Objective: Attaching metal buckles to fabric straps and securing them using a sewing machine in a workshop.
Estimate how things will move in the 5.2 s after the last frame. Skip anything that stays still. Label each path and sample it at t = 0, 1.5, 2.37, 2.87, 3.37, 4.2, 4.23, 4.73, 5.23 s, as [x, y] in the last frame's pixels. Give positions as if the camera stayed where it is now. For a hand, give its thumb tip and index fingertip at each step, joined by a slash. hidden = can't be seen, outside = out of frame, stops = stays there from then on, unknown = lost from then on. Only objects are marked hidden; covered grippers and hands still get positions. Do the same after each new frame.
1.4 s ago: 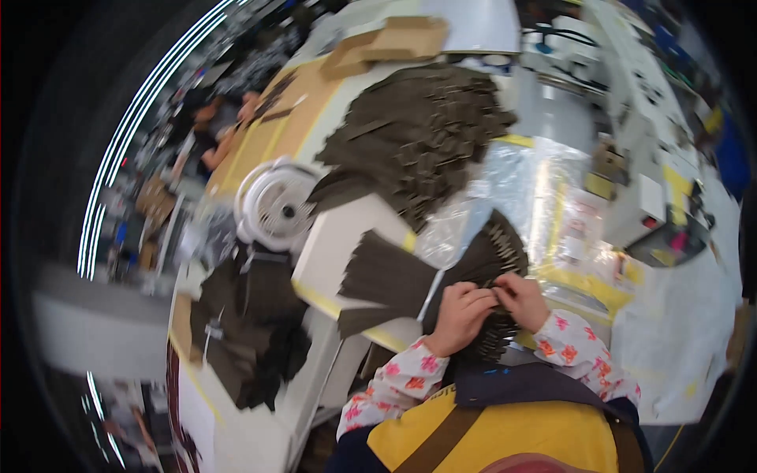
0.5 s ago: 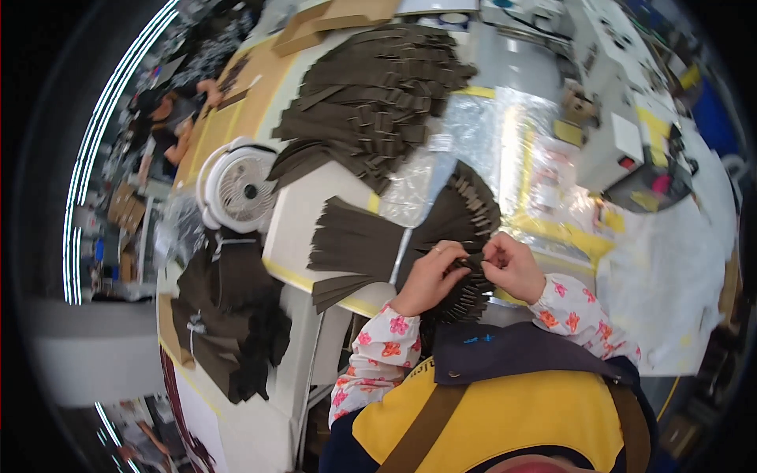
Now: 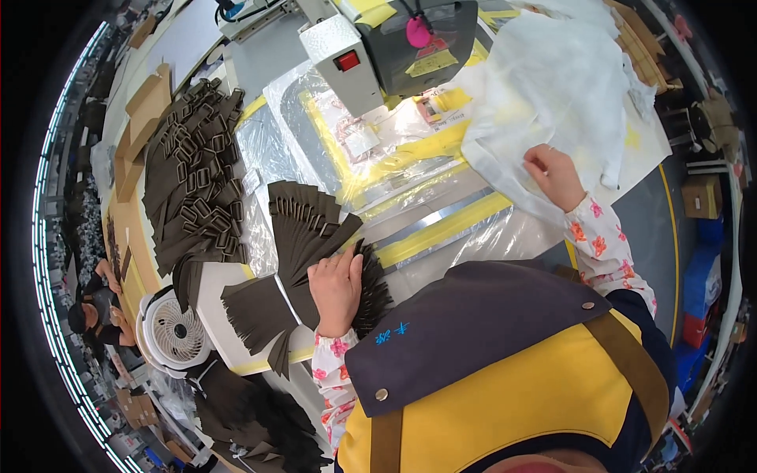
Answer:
rectangular metal buckle: hidden [514, 131] [476, 136] [381, 206] [349, 236] [322, 266] [322, 266] [326, 272] hidden
left hand: [355, 258]/[350, 248] [344, 248]/[341, 235] [350, 244]/[352, 236] [354, 246]/[353, 242] [329, 247]/[331, 241] [317, 275]/[313, 278] [316, 275]/[312, 279] [325, 278]/[315, 265] [373, 247]/[370, 236]
right hand: [523, 169]/[524, 159] [507, 144]/[518, 142] [476, 142]/[474, 135] [387, 202]/[390, 194] [349, 228]/[349, 232] [329, 265]/[331, 258] [330, 267]/[332, 261] [333, 268]/[333, 264] [493, 187]/[492, 179]

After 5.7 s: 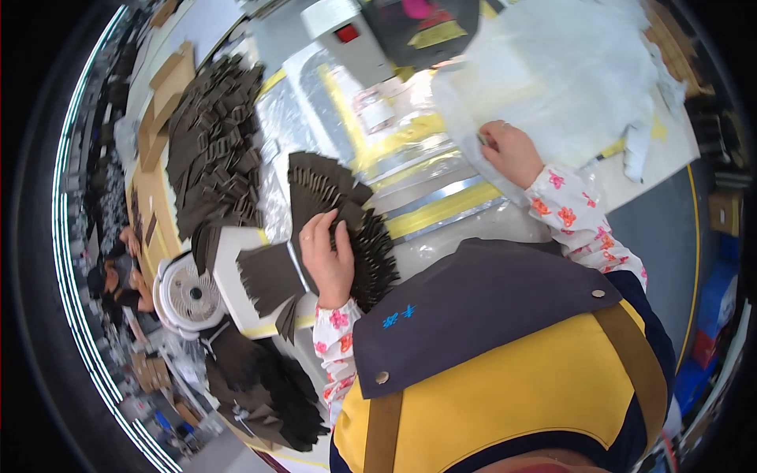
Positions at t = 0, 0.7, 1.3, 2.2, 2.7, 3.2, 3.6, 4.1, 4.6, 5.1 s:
rectangular metal buckle: hidden hidden [506, 148] [530, 134] [355, 200] [347, 214] [349, 225] [336, 223] [348, 229] hidden
left hand: [339, 223]/[334, 214] [335, 197]/[332, 196] [377, 223]/[374, 215] [362, 217]/[359, 211] [339, 209]/[341, 204] [339, 227]/[334, 218] [340, 236]/[335, 232] [331, 233]/[326, 234] [344, 238]/[336, 234] [337, 215]/[331, 208]
right hand: [485, 146]/[483, 133] [505, 123]/[507, 116] [507, 145]/[504, 131] [530, 123]/[537, 129] [357, 193]/[359, 194] [349, 212]/[348, 209] [346, 218]/[348, 217] [343, 226]/[349, 221] [353, 226]/[354, 219] [382, 205]/[386, 193]

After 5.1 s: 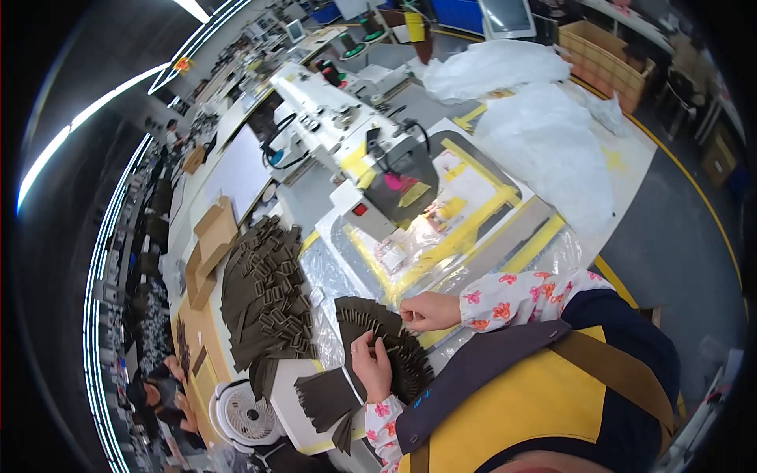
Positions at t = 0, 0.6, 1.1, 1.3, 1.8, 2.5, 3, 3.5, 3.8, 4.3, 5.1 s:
white padding sheet: [546, 154] [549, 154] [515, 213] [490, 190] [538, 140] [585, 158] [583, 120] [502, 77] [507, 83] [503, 71] [503, 71]
white padding wrap with buckles: hidden hidden [548, 94] [548, 94] [548, 94] [548, 94] [548, 94] [548, 94] [548, 94] [548, 94] [542, 71]
left hand: [379, 339]/[374, 334] [555, 196]/[540, 157] [495, 183]/[469, 177] [433, 147]/[416, 137] [476, 175]/[431, 162] [525, 197]/[502, 159] [514, 158]/[506, 140] [445, 69]/[449, 65] [445, 95]/[447, 87] [546, 206]/[546, 201] [556, 237]/[551, 229]
right hand: [412, 324]/[413, 315] [575, 124]/[573, 107] [573, 232]/[553, 202] [568, 240]/[542, 205] [590, 106]/[578, 94] [616, 120]/[605, 104] [618, 101]/[602, 89] [539, 52]/[541, 47] [545, 74]/[541, 59] [568, 97]/[561, 90] [554, 68]/[536, 65]

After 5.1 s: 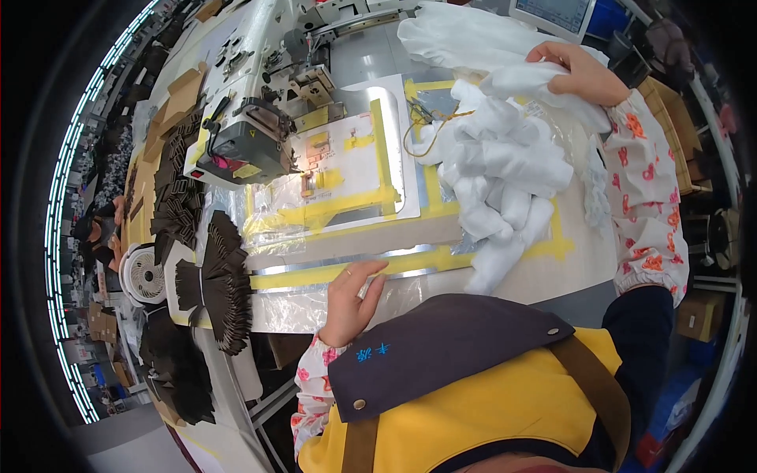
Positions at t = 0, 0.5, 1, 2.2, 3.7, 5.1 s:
white padding wrap with buckles: [532, 80] [356, 236] [357, 253] [350, 253] [452, 182] [458, 189]
left hand: [383, 279]/[384, 267] [353, 252]/[346, 216] [358, 257]/[349, 228] [341, 280]/[331, 243] [378, 218]/[395, 206] [384, 254]/[399, 236]
right hand: [554, 88]/[534, 68] [395, 208]/[376, 211] [373, 266]/[368, 229] [348, 258]/[350, 237] [508, 138]/[514, 131] [560, 144]/[556, 151]

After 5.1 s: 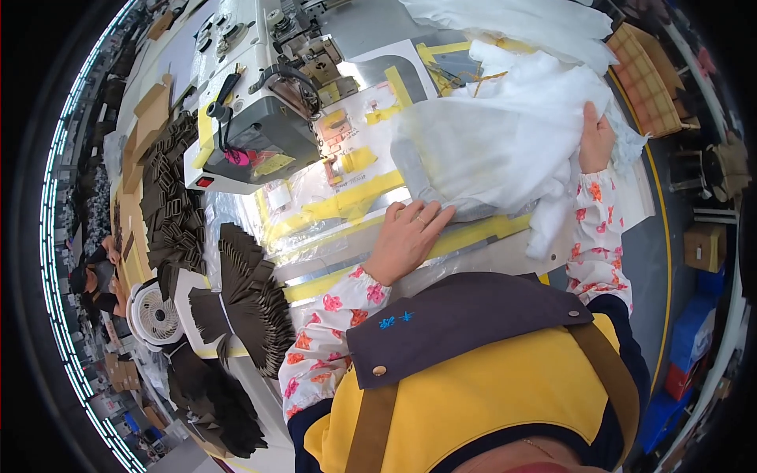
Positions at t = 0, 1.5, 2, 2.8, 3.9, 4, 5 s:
white padding wrap with buckles: [497, 154] [496, 175] stops
rectangular metal buckle: hidden [448, 208] [453, 199] [285, 263] [254, 277] [253, 281] [245, 288]
left hand: [435, 234]/[450, 212] [426, 271]/[431, 254] [255, 290]/[252, 281] [265, 282]/[257, 269] [249, 279]/[250, 274] [249, 280]/[251, 275] [244, 295]/[239, 293]
right hand: [588, 102]/[580, 107] [573, 118]/[584, 106] [464, 184]/[468, 175] [303, 252]/[307, 252] [262, 266]/[262, 267] [261, 267]/[262, 269] [255, 293]/[261, 288]

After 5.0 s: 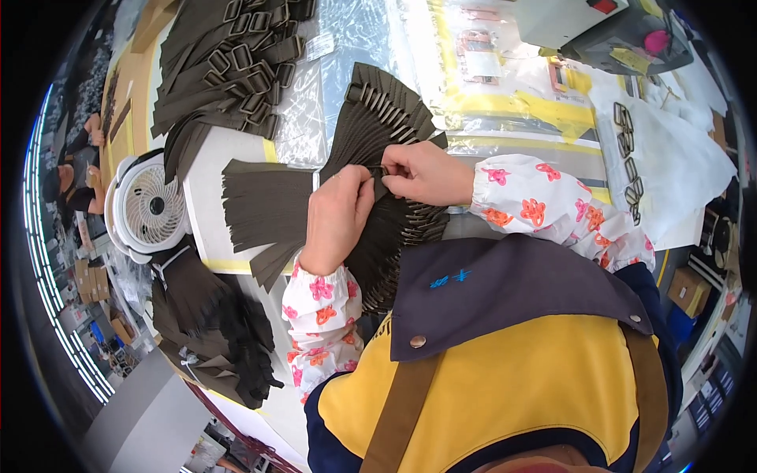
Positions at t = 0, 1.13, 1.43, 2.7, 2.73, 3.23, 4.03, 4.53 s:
tied bundle of olive straps: [334, 199] [340, 194] [342, 186] [327, 207] [327, 207] stops
rectangular metal buckle: [625, 144] [625, 144] [627, 146] [396, 140] [401, 136] [395, 161] [373, 182] [394, 175]
left hand: [369, 183]/[362, 178] [411, 169]/[417, 150] [403, 168]/[401, 161] [382, 164]/[382, 158] [383, 163]/[383, 158] [393, 171]/[390, 162] [371, 182]/[357, 183] [402, 181]/[391, 169]
right hand: [389, 183]/[397, 178] [619, 134]/[626, 134] [622, 135]/[626, 135] [411, 141]/[398, 146] [411, 137]/[397, 141] [400, 155]/[398, 156] [389, 187]/[395, 176] [418, 164]/[421, 147]

